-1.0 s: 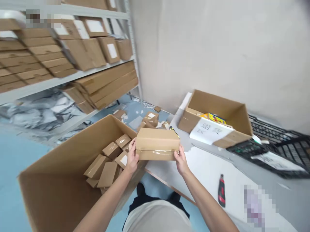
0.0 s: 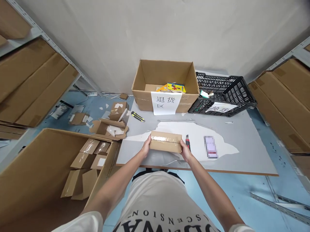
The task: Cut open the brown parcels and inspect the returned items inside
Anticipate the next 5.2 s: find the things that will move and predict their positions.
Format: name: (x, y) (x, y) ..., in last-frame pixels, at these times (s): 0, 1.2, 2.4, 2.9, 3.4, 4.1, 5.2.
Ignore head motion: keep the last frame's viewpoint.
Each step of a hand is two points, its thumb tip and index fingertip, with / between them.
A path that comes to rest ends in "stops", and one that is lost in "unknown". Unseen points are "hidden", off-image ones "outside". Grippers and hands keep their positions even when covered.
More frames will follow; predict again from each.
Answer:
left hand: (150, 136)/(155, 133) (149, 140)/(152, 136) (151, 146)/(153, 143) (153, 144)/(154, 141) (154, 144)/(154, 141) (150, 145)/(151, 143) (150, 149)/(152, 149)

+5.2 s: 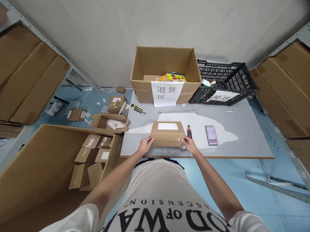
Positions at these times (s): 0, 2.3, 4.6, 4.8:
left hand: (154, 140)/(155, 140) (156, 144)/(155, 136) (155, 147)/(155, 139) (156, 144)/(156, 138)

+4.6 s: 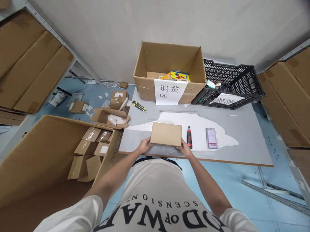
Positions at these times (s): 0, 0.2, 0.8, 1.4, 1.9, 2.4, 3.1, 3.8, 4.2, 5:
small brown cardboard parcel: (166, 134) (167, 133) (168, 130) stops
red and black utility knife: (189, 137) (189, 137) (189, 137) (189, 137) (189, 133) (186, 117) (163, 124) (165, 123) (185, 125) (199, 134)
left hand: (154, 145)/(154, 137) (155, 143)/(156, 137) (155, 127)/(156, 127) (159, 128)/(157, 125) (159, 129)/(159, 128) (161, 142)/(162, 132) (161, 143)/(162, 132) (162, 142)/(162, 132) (162, 142)/(162, 132) (163, 139)/(163, 130)

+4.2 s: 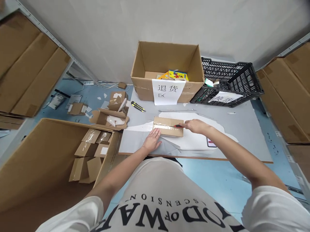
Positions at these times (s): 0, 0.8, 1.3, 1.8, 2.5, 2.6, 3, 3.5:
red and black utility knife: (183, 125) (197, 133) (192, 137) (193, 137) (192, 146) (192, 147) (194, 147) (192, 142)
left hand: (161, 142)/(161, 132) (162, 139)/(162, 130) (165, 139)/(163, 120) stops
right hand: (187, 127)/(179, 125) (200, 137)/(198, 130) (193, 139)/(193, 133) (194, 139)/(192, 132) (192, 148)/(190, 141) (193, 149)/(190, 142) (195, 150)/(193, 143) (194, 142)/(191, 140)

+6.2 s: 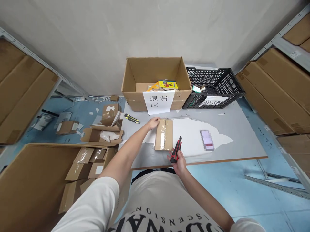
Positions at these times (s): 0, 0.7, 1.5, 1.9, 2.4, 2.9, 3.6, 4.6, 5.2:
red and black utility knife: (176, 150) (180, 144) (187, 133) (193, 143) (192, 144) (192, 143) (197, 158) (193, 144) (185, 139)
left hand: (159, 122)/(161, 120) (150, 129)/(150, 125) (152, 140)/(149, 137) (163, 146)/(159, 125) (164, 146)/(161, 125) (163, 146)/(161, 127) (163, 146)/(161, 127) (162, 153)/(162, 138) (160, 155)/(162, 141)
right hand: (178, 150)/(177, 150) (182, 134)/(182, 135) (181, 125)/(182, 125) (190, 141)/(188, 138) (190, 144)/(187, 140) (192, 144)/(188, 140) (195, 156)/(190, 151) (192, 146)/(191, 138) (184, 145)/(186, 138)

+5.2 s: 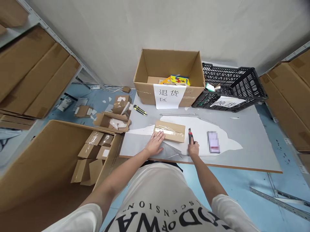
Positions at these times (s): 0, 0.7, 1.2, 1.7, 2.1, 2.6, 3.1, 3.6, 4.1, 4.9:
red and black utility knife: (190, 137) (188, 138) (185, 140) stops
left hand: (163, 149)/(166, 135) (163, 151)/(166, 136) (163, 152)/(165, 136) (162, 152)/(165, 136) (161, 142)/(164, 132) (151, 134)/(159, 122) (149, 130)/(159, 124) (164, 135)/(166, 127) (163, 133)/(166, 134) (161, 146)/(155, 124)
right hand: (188, 144)/(191, 138) (176, 133)/(176, 125) (179, 124)/(179, 124) (179, 118)/(183, 118) (177, 131)/(177, 123) (179, 139)/(175, 137) (176, 150)/(171, 146) (178, 139)/(173, 136) (174, 134)/(173, 132) (174, 144)/(187, 130)

